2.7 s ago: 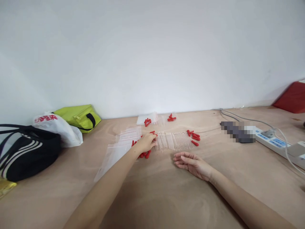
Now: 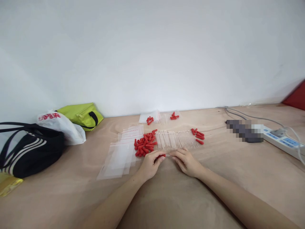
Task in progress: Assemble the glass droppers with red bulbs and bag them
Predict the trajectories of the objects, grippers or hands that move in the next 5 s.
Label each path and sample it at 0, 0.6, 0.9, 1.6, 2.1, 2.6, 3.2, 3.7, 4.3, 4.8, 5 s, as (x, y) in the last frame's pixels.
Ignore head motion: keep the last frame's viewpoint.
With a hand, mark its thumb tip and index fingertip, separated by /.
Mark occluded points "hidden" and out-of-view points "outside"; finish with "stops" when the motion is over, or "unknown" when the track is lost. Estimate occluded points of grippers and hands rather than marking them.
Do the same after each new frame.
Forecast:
red rubber bulb: (162, 156) (164, 159) (163, 159) (162, 155) (164, 158) (162, 156) (158, 153) (167, 136) (203, 128) (203, 129) (207, 130)
glass dropper tube: (168, 156) (170, 159) (170, 159) (170, 154) (170, 157) (170, 155) (168, 153) (178, 144) (209, 134) (206, 136) (205, 135)
left hand: (164, 157)/(168, 156) (166, 160)/(168, 162) (167, 160)/(169, 161) (165, 156)/(166, 154) (167, 158)/(167, 159) (167, 157)/(166, 155) (162, 154)/(162, 152) (158, 152)/(159, 146) (159, 154)/(161, 155) stops
right hand: (174, 159)/(168, 158) (173, 159)/(169, 160) (173, 158)/(170, 159) (175, 155)/(172, 155) (175, 157)/(172, 158) (173, 156)/(171, 156) (175, 155)/(171, 153) (184, 147)/(181, 147) (211, 138)/(210, 140) (206, 139)/(207, 139) (207, 138)/(207, 138)

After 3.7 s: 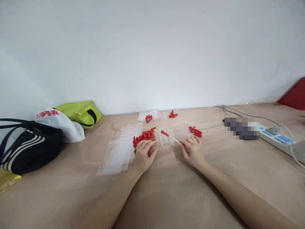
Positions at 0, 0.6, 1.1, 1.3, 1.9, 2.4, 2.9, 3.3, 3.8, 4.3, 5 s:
red rubber bulb: (165, 133) (201, 126) (200, 127) (204, 127) hidden hidden (204, 127) stops
glass dropper tube: (175, 141) (206, 132) (203, 133) (203, 133) hidden hidden (203, 134) stops
red rubber bulb: hidden hidden hidden hidden hidden (189, 126) (181, 146) (181, 144) (181, 145) (170, 155) (170, 157)
glass dropper tube: hidden hidden hidden hidden hidden hidden hidden hidden (156, 152) (161, 156) (163, 157)
left hand: (156, 149)/(157, 143) (157, 151)/(159, 152) (158, 152)/(159, 153) (158, 152)/(159, 153) (159, 152)/(159, 153) (159, 144)/(160, 144) (164, 133)/(161, 133) (166, 132)/(160, 130) (157, 147)/(158, 151) (153, 157)/(157, 157) (152, 159)/(161, 156)
right hand: (181, 144)/(179, 144) (208, 136)/(207, 137) (204, 137)/(204, 137) (204, 136)/(204, 136) (195, 127)/(198, 130) (190, 125)/(190, 129) (181, 147)/(180, 146) (180, 147)/(180, 145) (180, 147)/(178, 147) (170, 157)/(164, 155) (169, 161)/(165, 159)

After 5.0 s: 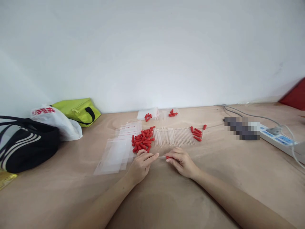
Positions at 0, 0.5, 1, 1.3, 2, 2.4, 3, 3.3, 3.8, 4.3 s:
red rubber bulb: (169, 157) (169, 160) (169, 160) (169, 161) (167, 162) (172, 151) (190, 125) (210, 125) (202, 128) hidden
glass dropper tube: (162, 157) (162, 159) (162, 160) (162, 160) (161, 161) (162, 155) (192, 141) (201, 141) (211, 140) (210, 139)
left hand: (150, 159)/(160, 156) (151, 159)/(160, 158) (152, 161)/(161, 160) (152, 161)/(162, 159) (155, 161)/(163, 161) (156, 158)/(159, 157) (158, 161)/(161, 159) stops
right hand: (168, 160)/(164, 159) (167, 163)/(165, 162) (168, 164)/(165, 161) (167, 163)/(165, 162) (164, 164)/(163, 163) (169, 155)/(168, 147) (187, 129)/(186, 131) (205, 127)/(206, 132) (203, 133)/(201, 130) (201, 128)/(201, 128)

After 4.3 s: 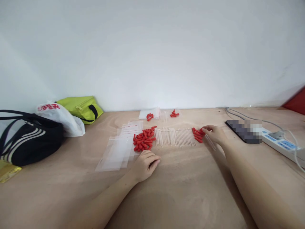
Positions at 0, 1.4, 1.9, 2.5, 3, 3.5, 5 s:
left hand: (159, 160)/(162, 160) (157, 132)/(152, 131) (159, 132)/(154, 132) (160, 133)/(156, 133) (160, 133)/(158, 133) (163, 133)/(159, 133) (160, 151)/(165, 151)
right hand: (203, 130)/(202, 130) (177, 150)/(174, 149) (178, 150)/(175, 149) (177, 150)/(175, 150) (177, 150)/(175, 150) (177, 150)/(175, 150) (173, 154)/(169, 152)

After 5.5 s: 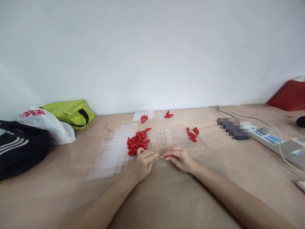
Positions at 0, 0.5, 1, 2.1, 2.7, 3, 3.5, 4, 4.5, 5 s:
red rubber bulb: (166, 156) (166, 157) (166, 157) (167, 159) (168, 153) (170, 147) (207, 119) (199, 130) (197, 130) (195, 130)
glass dropper tube: (161, 157) (160, 157) (160, 157) (159, 160) (160, 156) (162, 153) (199, 128) (206, 143) (204, 142) (202, 141)
red rubber bulb: hidden hidden hidden hidden hidden hidden hidden hidden (192, 130) (184, 132)
left hand: (155, 156)/(160, 158) (155, 157)/(160, 158) (156, 158)/(161, 159) (156, 159)/(156, 163) (156, 157)/(159, 161) (160, 156)/(162, 161) (158, 157)/(161, 157) (158, 157)/(161, 158) (149, 149)/(149, 150) (152, 135)/(148, 136)
right hand: (167, 158)/(162, 158) (165, 160)/(164, 158) (164, 159)/(163, 159) (163, 162)/(164, 161) (165, 159)/(164, 154) (167, 152)/(166, 150) (203, 123)/(204, 123) (196, 132)/(196, 132) (191, 133)/(193, 134) (182, 132)/(183, 132)

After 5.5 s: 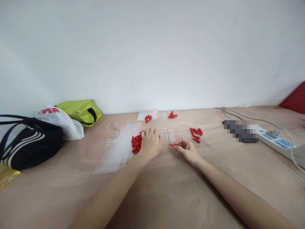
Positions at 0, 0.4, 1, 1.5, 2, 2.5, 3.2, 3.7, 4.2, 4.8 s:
red rubber bulb: (173, 145) (171, 148) (171, 150) (170, 151) (170, 153) (169, 155) (173, 138) (195, 122) (199, 129) hidden
glass dropper tube: (161, 141) (164, 148) (164, 150) (165, 151) (165, 153) (164, 154) (165, 145) (200, 134) (207, 140) hidden
left hand: (159, 137)/(158, 137) (157, 150)/(162, 150) (158, 150)/(163, 150) (157, 152)/(164, 151) (155, 154)/(164, 153) (157, 155)/(164, 155) (160, 150)/(161, 156) (160, 152)/(161, 152) (161, 153)/(162, 156) (156, 142)/(156, 142)
right hand: (173, 146)/(177, 146) (170, 151)/(168, 148) (170, 153)/(166, 151) (170, 153)/(165, 152) (170, 156)/(165, 155) (167, 157)/(164, 156) (170, 148)/(170, 145) (192, 128)/(192, 128) (198, 132)/(201, 133) (196, 140)/(198, 141)

